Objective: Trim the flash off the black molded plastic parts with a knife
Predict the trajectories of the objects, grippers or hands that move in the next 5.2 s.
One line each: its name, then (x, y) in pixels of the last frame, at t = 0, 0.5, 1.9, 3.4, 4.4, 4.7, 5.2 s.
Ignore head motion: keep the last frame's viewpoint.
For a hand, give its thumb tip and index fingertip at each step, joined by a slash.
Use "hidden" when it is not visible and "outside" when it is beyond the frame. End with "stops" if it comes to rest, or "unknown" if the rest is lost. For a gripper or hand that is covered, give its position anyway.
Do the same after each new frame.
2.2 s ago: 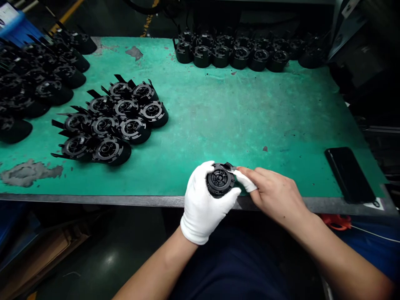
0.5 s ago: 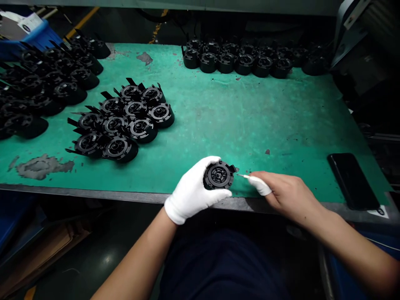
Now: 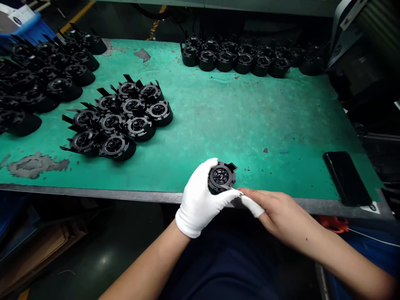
black round molded plastic part: (221, 178) (222, 177) (215, 172) (217, 175) (219, 176) (218, 176) (213, 178)
slim trimming knife: (238, 193) (239, 188) (237, 175) (238, 171) (233, 183) (234, 184) (225, 208)
left hand: (238, 193)/(218, 162) (239, 193)/(220, 163) (222, 183)/(211, 150) (225, 184)/(213, 153) (229, 191)/(226, 154) (229, 192)/(226, 154) (222, 187)/(204, 158)
right hand: (257, 205)/(237, 192) (256, 199)/(238, 185) (250, 179)/(236, 172) (247, 179)/(237, 172) (253, 190)/(233, 182) (254, 187)/(235, 187) (225, 226)/(215, 225)

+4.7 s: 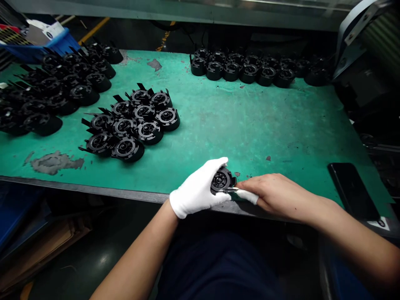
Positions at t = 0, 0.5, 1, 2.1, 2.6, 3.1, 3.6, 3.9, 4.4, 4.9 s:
black round molded plastic part: (221, 181) (216, 182) (216, 183) (200, 174) (200, 172) (213, 218) (216, 209) (217, 206) (215, 210) (224, 227)
slim trimming knife: (236, 189) (226, 213) (222, 221) (223, 170) (230, 161) (238, 225) (226, 213) (226, 212) (237, 226) (234, 215)
left hand: (231, 197)/(229, 160) (224, 192)/(208, 163) (229, 192)/(211, 168) (214, 182)/(193, 154) (213, 179)/(192, 152) (207, 212)/(207, 197) (218, 210)/(214, 197) (220, 210)/(214, 197) (215, 209)/(213, 198) (231, 243)/(216, 200)
right hand: (255, 194)/(237, 193) (225, 230)/(216, 229) (228, 220)/(221, 232) (236, 173)/(225, 169) (235, 172)/(227, 161) (223, 234)/(218, 210) (232, 219)/(217, 221) (231, 216)/(221, 227) (228, 227)/(223, 208) (223, 226)/(219, 219)

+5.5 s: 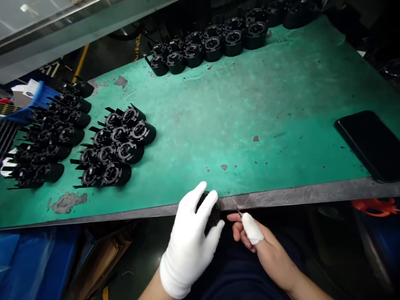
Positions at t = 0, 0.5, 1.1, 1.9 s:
black round molded plastic part: (209, 212) (211, 219) stops
left hand: (216, 221)/(214, 195) (220, 221)/(200, 201) (220, 220)/(204, 202) (220, 221)/(205, 206)

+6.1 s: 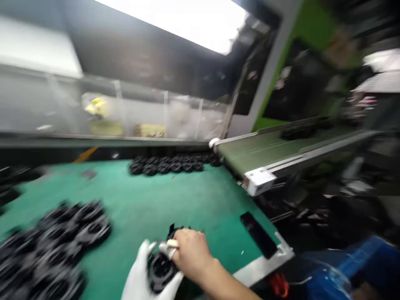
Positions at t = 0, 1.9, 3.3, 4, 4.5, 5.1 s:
black round molded plastic part: (177, 234) (174, 262) (165, 280) (141, 292) (142, 292) (148, 297)
slim trimming knife: (171, 244) (196, 239) (194, 268) (195, 258) (194, 232) (171, 295)
right hand: (174, 242)/(177, 241) (193, 245)/(190, 242) (208, 273)/(196, 268) (206, 261)/(195, 257) (204, 241)/(196, 236) (194, 295)/(175, 289)

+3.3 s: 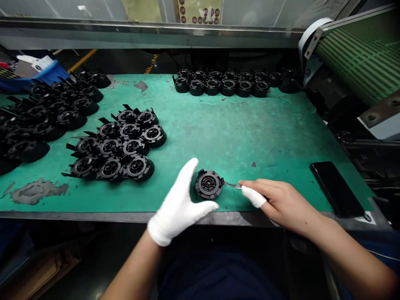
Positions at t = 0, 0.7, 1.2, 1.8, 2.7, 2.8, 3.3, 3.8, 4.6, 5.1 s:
black round molded plastic part: (208, 185) (187, 185) (188, 185) (194, 191) (196, 191) (197, 191) (198, 198) stops
slim trimming knife: (237, 186) (238, 178) (239, 157) (213, 195) (212, 194) (213, 194) (222, 192) (212, 197) (212, 199) (216, 201)
left hand: (212, 199)/(195, 160) (186, 190)/(183, 159) (199, 194)/(186, 164) (210, 205)/(195, 171) (214, 205)/(195, 168) (214, 205)/(196, 170) (209, 221)/(208, 174) (215, 212)/(193, 176) stops
right hand: (253, 196)/(239, 186) (252, 185)/(238, 178) (250, 168)/(240, 161) (234, 204)/(216, 192) (235, 207)/(219, 192) (236, 209)/(219, 192) (240, 204)/(224, 192) (229, 201)/(215, 193) (232, 205)/(218, 194) (229, 211)/(224, 213)

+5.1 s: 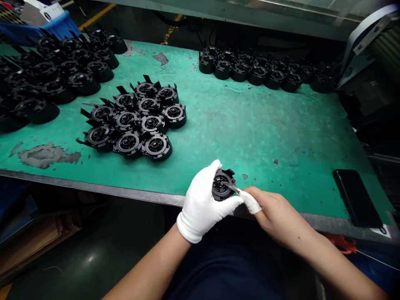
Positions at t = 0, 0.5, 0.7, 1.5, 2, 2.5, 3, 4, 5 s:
slim trimming knife: (237, 190) (235, 192) (232, 197) (255, 181) (244, 184) (234, 186) (247, 181) (243, 179) (242, 192)
left hand: (241, 200)/(219, 163) (242, 200)/(220, 163) (241, 199)/(221, 163) (240, 203)/(227, 197) (238, 200)/(225, 188) (241, 200)/(209, 164) (243, 205)/(214, 165) (244, 204)/(218, 165) (244, 202)/(222, 169)
right hand: (252, 202)/(244, 203) (250, 206)/(242, 209) (249, 210)/(239, 211) (269, 195)/(256, 193) (260, 191)/(250, 185) (237, 188)/(226, 192) (258, 187)/(243, 186) (262, 185)/(245, 177) (264, 206)/(245, 193)

